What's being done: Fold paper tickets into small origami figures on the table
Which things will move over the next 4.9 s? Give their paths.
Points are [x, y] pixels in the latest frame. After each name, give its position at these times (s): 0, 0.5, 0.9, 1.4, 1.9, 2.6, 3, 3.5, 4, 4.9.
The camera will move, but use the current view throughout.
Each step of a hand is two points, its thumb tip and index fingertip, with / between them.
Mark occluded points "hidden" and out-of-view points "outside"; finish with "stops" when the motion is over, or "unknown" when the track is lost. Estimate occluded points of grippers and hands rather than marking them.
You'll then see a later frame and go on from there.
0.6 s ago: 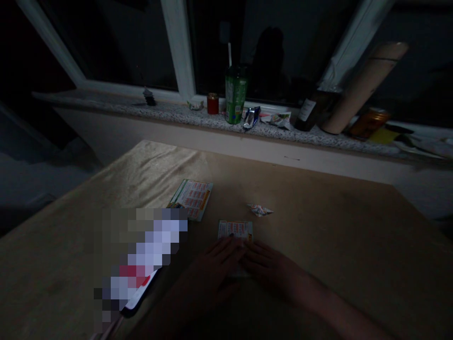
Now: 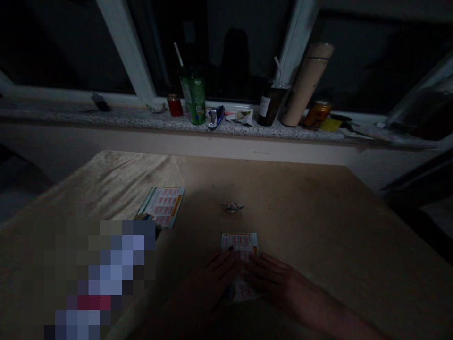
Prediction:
printed paper ticket: [240, 264] [248, 267] [246, 255] [245, 250] [244, 246] stops
left hand: [219, 297]/[246, 267] [226, 289]/[250, 268] [233, 272]/[246, 242] [232, 261]/[249, 242] [252, 303]/[256, 260] [252, 305]/[253, 260] [250, 304]/[253, 260] [250, 304]/[253, 260] [250, 306]/[253, 261] [255, 317]/[252, 261]
right hand: [262, 293]/[241, 279] [268, 314]/[255, 249] [257, 268]/[245, 243] [253, 250]/[246, 234] [252, 249]/[247, 236] [251, 249]/[248, 237] [252, 248]/[249, 234] [253, 248]/[249, 235] [253, 248]/[248, 234] [255, 248]/[251, 230]

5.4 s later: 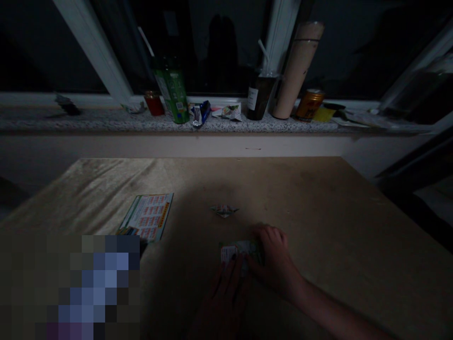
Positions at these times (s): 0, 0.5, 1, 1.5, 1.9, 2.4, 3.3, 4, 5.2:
printed paper ticket: [240, 253] [240, 254] [240, 255] [239, 254] [239, 254] [235, 242] [236, 244] [233, 245] [232, 249]
left hand: [245, 310]/[250, 274] [250, 317]/[252, 272] [254, 328]/[252, 270] [244, 308]/[252, 270] [244, 310]/[253, 271] [248, 305]/[244, 258] [240, 306]/[241, 261] [237, 297]/[237, 263] [239, 315]/[229, 267]
right hand: [252, 254]/[250, 237] [253, 250]/[252, 240] [253, 250]/[252, 241] [264, 311]/[249, 274] [262, 318]/[250, 275] [254, 298]/[244, 259] [246, 304]/[236, 258] [249, 312]/[238, 263] [253, 294]/[243, 261]

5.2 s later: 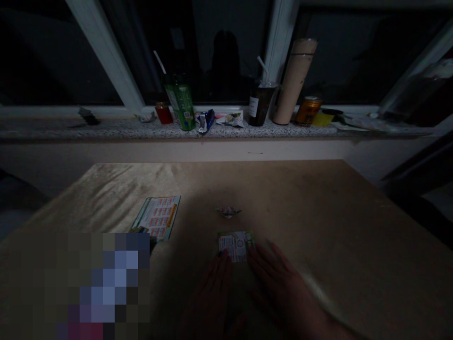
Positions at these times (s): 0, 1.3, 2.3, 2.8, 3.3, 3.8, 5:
printed paper ticket: [236, 246] [242, 255] [243, 261] [241, 259] [239, 257] [239, 249] [237, 247]
left hand: [242, 310]/[233, 262] [234, 266]/[236, 241] [241, 288]/[239, 244] [238, 275]/[239, 243] [236, 295]/[238, 254] [234, 287]/[232, 244] [235, 291]/[240, 252]
right hand: [256, 290]/[246, 258] [254, 303]/[237, 291] [253, 291]/[240, 258] [253, 286]/[239, 264] [251, 279]/[239, 265] [244, 256]/[241, 249] [244, 236]/[244, 239]

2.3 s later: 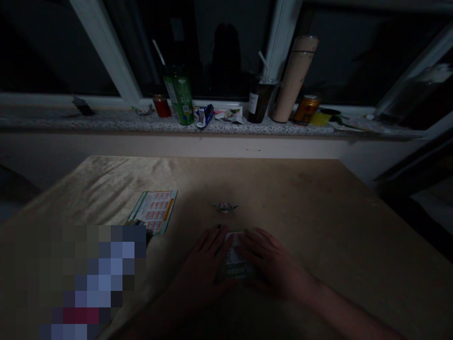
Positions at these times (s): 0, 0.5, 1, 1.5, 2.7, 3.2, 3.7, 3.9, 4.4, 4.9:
printed paper ticket: [239, 255] [237, 253] [234, 251] [234, 243] stops
left hand: [236, 280]/[235, 238] [232, 268]/[235, 238] [230, 287]/[234, 248] [228, 279]/[227, 238] [230, 283]/[235, 246] [233, 281]/[234, 245] [232, 273]/[235, 241] stops
right hand: [247, 283]/[235, 251] [247, 278]/[234, 257] [246, 271]/[234, 258] [240, 250]/[236, 243] [239, 231]/[239, 234] [241, 229]/[241, 229] stops

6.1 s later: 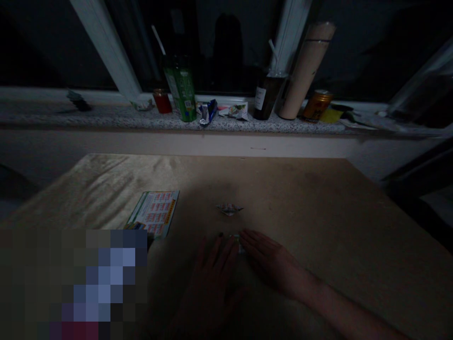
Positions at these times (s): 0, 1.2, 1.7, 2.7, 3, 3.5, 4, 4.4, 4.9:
left hand: [241, 284]/[242, 247] [235, 296]/[239, 256] [236, 292]/[239, 256] [235, 289]/[239, 255] [234, 290]/[236, 256] [236, 290]/[237, 256] [244, 289]/[241, 246] [246, 289]/[240, 244] [246, 292]/[245, 248]
right hand: [253, 259]/[238, 243] [248, 265]/[239, 243] [248, 265]/[239, 242] [248, 266]/[239, 242] [248, 265]/[239, 241] [248, 265]/[239, 242] [247, 265]/[239, 242] [250, 269]/[240, 243] [256, 284]/[244, 254]

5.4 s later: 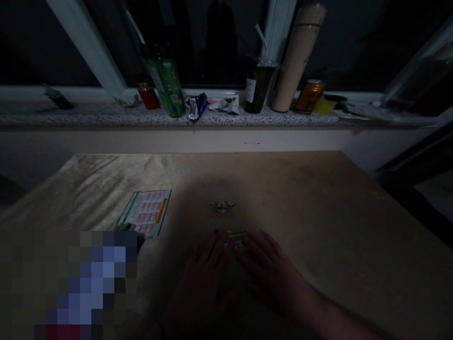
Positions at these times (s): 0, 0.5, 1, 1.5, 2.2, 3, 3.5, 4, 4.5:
left hand: [241, 289]/[236, 245] [241, 308]/[239, 255] [243, 308]/[240, 253] [243, 309]/[240, 254] [240, 300]/[231, 255] [238, 296]/[233, 256] [238, 297]/[235, 257] [233, 290]/[234, 252] [226, 270]/[231, 243]
right hand: [250, 279]/[235, 253] [253, 273]/[238, 252] [257, 263]/[246, 250] [256, 260]/[246, 250] [248, 273]/[236, 254] [247, 273]/[236, 254] [249, 271]/[236, 253] [247, 270]/[236, 251] [248, 269]/[237, 249]

